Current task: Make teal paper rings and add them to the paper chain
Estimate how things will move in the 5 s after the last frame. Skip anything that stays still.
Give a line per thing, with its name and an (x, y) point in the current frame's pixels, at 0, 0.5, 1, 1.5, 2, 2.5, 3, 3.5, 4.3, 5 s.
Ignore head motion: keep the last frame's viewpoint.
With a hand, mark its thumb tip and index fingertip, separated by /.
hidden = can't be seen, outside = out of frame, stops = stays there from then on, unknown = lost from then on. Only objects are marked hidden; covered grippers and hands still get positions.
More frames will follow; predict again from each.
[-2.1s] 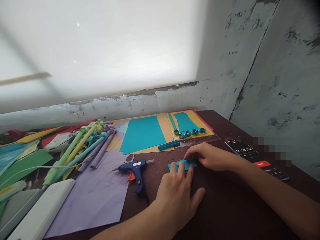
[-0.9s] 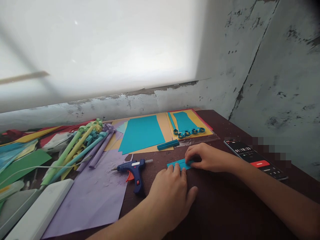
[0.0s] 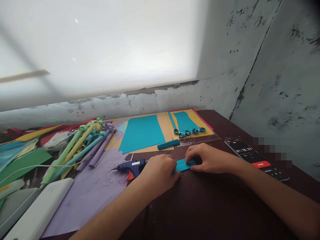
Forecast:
folded teal paper strip: (182, 165) (180, 161) (179, 158) (178, 160) (181, 158) (181, 161) (182, 159) (184, 160) (187, 158) (182, 158)
left hand: (176, 172)/(172, 176) (171, 162)/(172, 168) (174, 158)/(176, 162) (180, 161)/(183, 164) (178, 158)/(180, 162) (181, 162)/(184, 164) (179, 161)/(181, 163) (179, 163)/(180, 165) (178, 163)/(179, 164) (176, 162)/(177, 164)
right hand: (193, 168)/(188, 167) (190, 160)/(188, 162) (187, 156)/(187, 159) (187, 161)/(188, 164) (189, 158)/(189, 159) (188, 163)/(186, 164) (188, 160)/(187, 161) (188, 162)/(186, 163) (186, 161)/(185, 164) (188, 159)/(187, 161)

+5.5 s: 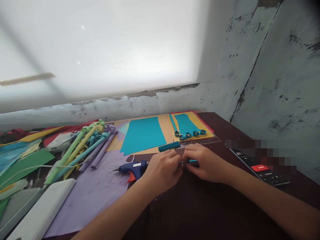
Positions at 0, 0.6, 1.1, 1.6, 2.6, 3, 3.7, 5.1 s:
folded teal paper strip: (186, 162) (186, 162) (184, 159) (183, 158) (183, 166) stops
left hand: (178, 165)/(180, 167) (179, 164)/(180, 166) (179, 161)/(179, 167) (178, 159)/(178, 164) (176, 169)/(180, 172) (174, 169)/(178, 172) (175, 167)/(179, 172) (198, 190)/(183, 170)
right hand: (188, 164)/(186, 166) (188, 163)/(187, 165) (191, 160)/(190, 163) (193, 158)/(190, 161) (194, 168)/(191, 172) (194, 168)/(189, 170) (188, 167)/(187, 168) (188, 167)/(186, 167)

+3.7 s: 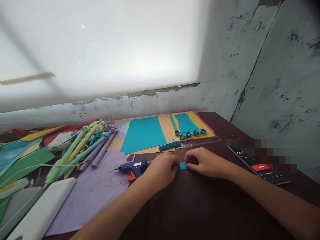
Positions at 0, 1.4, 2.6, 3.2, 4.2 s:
left hand: (175, 166)/(179, 171) (198, 189)/(183, 169) (196, 188)/(184, 168) (196, 188)/(184, 168) (199, 189)/(187, 166)
right hand: (189, 166)/(187, 167) (188, 166)/(186, 166) (195, 165)/(191, 167) stops

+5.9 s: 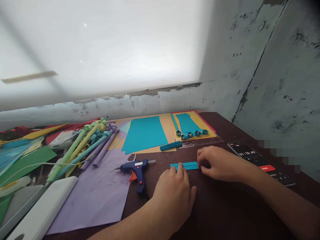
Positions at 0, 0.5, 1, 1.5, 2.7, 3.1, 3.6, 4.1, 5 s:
folded teal paper strip: (184, 166) (183, 166) (184, 166) (184, 156) (179, 163) (179, 163) (182, 162) (186, 164) (190, 162)
left hand: (196, 186)/(186, 172) (187, 184)/(179, 174) (177, 168)/(173, 173) (177, 157)/(180, 160) (185, 163)/(190, 165) (184, 162)/(188, 163) (183, 161)/(187, 164) stops
right hand: (205, 167)/(203, 174) (196, 170)/(191, 174) (196, 169)/(191, 172) (193, 153)/(191, 155) (192, 163)/(194, 166) (194, 160)/(193, 161) (196, 160)/(195, 161) (194, 164)/(192, 165) (194, 162)/(193, 162)

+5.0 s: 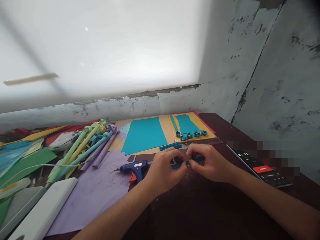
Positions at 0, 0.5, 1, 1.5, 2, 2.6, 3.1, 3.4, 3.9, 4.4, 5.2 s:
folded teal paper strip: (187, 163) (189, 165) (190, 163) (190, 164) (189, 160) (188, 152) (183, 142) (182, 142) (183, 144) (181, 151) (180, 156)
left hand: (183, 164)/(185, 167) (184, 167)/(186, 168) (182, 166)/(185, 167) (182, 165)/(184, 166) (179, 162)/(180, 164) (186, 157)/(188, 153) (178, 147)/(177, 143) (179, 146)/(178, 145) (180, 149)/(179, 144) (182, 151)/(184, 153) (182, 155)/(186, 157)
right hand: (192, 163)/(190, 163) (192, 167)/(188, 168) (192, 164)/(188, 166) (191, 164)/(188, 165) (192, 159)/(189, 161) (189, 154)/(188, 157) (192, 144)/(189, 143) (192, 143)/(189, 142) (193, 141)/(191, 137) (191, 146)/(189, 147) (188, 154)/(185, 156)

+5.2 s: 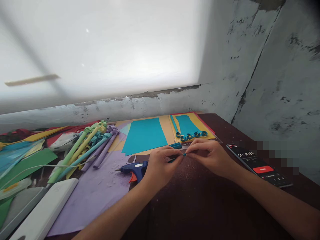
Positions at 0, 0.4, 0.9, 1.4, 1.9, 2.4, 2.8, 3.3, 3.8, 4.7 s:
folded teal paper strip: (180, 156) (179, 157) (181, 158) (182, 156) (183, 157) (183, 154) (183, 153) (182, 155) (180, 152) (171, 138)
left hand: (183, 155)/(186, 157) (184, 156)/(187, 158) (183, 157)/(187, 157) (182, 157)/(185, 158) (183, 158)/(186, 159) (179, 156)/(183, 158) (178, 156)/(181, 159) (178, 157)/(181, 158) (178, 155)/(181, 155) (167, 133)/(168, 136)
right hand: (188, 154)/(186, 156) (188, 156)/(187, 158) (188, 156)/(187, 158) (190, 155)/(189, 157) (190, 156)/(188, 159) (189, 154)/(187, 157) (188, 154)/(185, 155) (186, 155)/(183, 157) (185, 154)/(181, 155) (189, 141)/(182, 137)

